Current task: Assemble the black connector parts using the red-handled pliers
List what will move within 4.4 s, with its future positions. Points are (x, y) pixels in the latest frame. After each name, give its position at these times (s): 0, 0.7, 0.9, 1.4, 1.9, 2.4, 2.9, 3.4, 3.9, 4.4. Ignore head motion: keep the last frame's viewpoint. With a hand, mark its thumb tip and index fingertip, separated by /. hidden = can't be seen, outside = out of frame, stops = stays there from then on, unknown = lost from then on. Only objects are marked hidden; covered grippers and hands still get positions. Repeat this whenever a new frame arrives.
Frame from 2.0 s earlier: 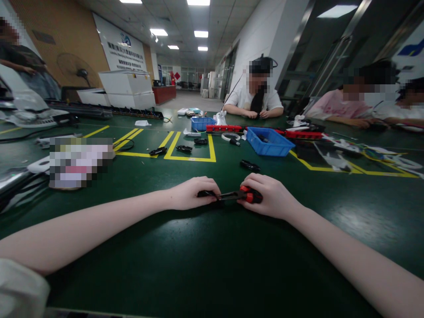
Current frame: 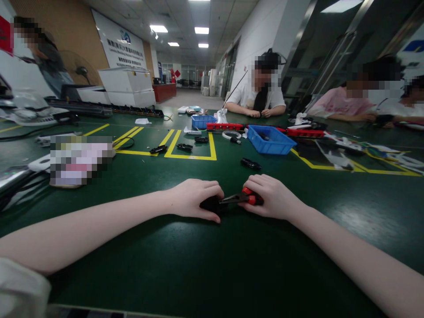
black plastic connector: (213, 204) (212, 202) (212, 202) (211, 198) (209, 195) (209, 196) (210, 197) (211, 201) stops
left hand: (219, 224)/(220, 201) (220, 216)/(220, 201) (218, 214)/(221, 202) (219, 215)/(221, 202) (217, 212)/(221, 200) (218, 213)/(220, 201) (218, 214)/(220, 202) (216, 211)/(215, 201) (220, 216)/(211, 203) (220, 214)/(209, 203)

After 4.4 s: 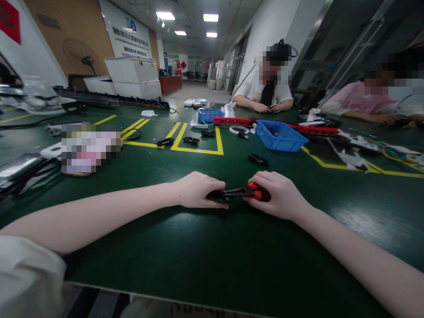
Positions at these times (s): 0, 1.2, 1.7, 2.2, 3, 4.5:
right hand: (245, 197)/(250, 189) (248, 193)/(251, 183) (251, 189)/(250, 178) (253, 188)/(251, 182) (254, 187)/(252, 182) (252, 190)/(251, 186)

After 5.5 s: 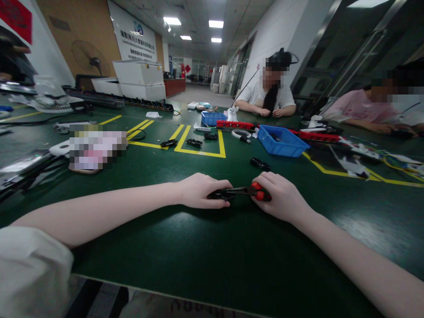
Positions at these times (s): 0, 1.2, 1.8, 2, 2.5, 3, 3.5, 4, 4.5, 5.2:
left hand: (228, 205)/(230, 194) (227, 207)/(228, 188) (226, 204)/(229, 191) (226, 203)/(229, 192) (226, 206)/(229, 194) (227, 203)/(229, 194) (226, 200)/(228, 193) stops
right hand: (254, 193)/(253, 188) (255, 191)/(253, 187) (256, 190)/(255, 185) (255, 191)/(254, 186) (255, 194)/(254, 189) (255, 193)/(254, 189) (253, 193)/(253, 187) (253, 192)/(252, 185) (253, 193)/(252, 186) (246, 204)/(251, 190)

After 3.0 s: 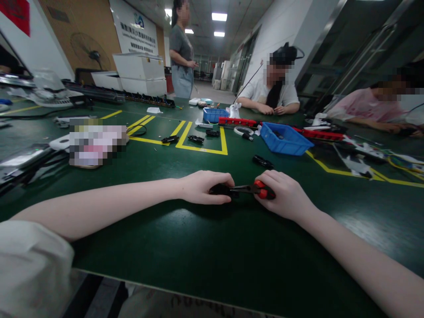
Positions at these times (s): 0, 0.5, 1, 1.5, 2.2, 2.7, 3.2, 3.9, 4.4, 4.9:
left hand: (229, 200)/(231, 192) (228, 197)/(230, 190) (227, 197)/(228, 194) (225, 194)/(227, 196) (227, 195)/(227, 197) (224, 195)/(227, 197) (230, 189)/(227, 197) stops
right hand: (257, 191)/(256, 186) (255, 191)/(255, 184) (255, 190)/(254, 183) (255, 191)/(254, 184) (248, 202)/(254, 188) (249, 201)/(253, 188) (256, 190)/(254, 189) (258, 186)/(254, 188) (246, 202)/(251, 190) (248, 202)/(244, 183)

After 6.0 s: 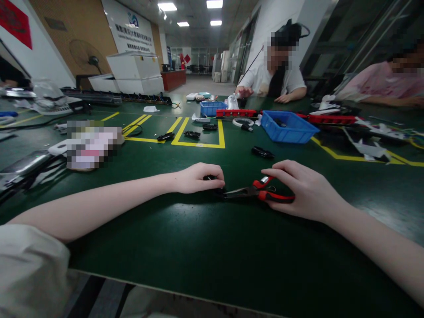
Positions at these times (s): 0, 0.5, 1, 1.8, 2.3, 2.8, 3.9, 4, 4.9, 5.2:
left hand: (224, 184)/(221, 189) (224, 182)/(221, 191) (215, 186)/(221, 191) (219, 191)/(222, 191) (217, 191)/(222, 191) (217, 189)/(222, 190) (217, 189)/(222, 189) (218, 189)/(222, 190) (221, 187)/(223, 188) (224, 185)/(223, 188)
right hand: (267, 197)/(260, 173) (265, 192)/(261, 171) stops

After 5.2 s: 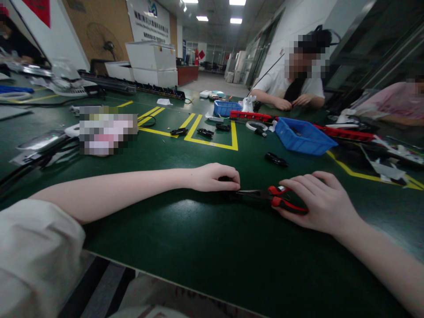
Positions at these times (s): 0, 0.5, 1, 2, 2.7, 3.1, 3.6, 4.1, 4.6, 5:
left hand: (238, 188)/(236, 191) (239, 185)/(236, 188) (237, 186)/(233, 191) (238, 185)/(234, 189) (235, 199)/(238, 190) (235, 199)/(238, 191) (237, 189)/(238, 191) (233, 187)/(240, 191) stops

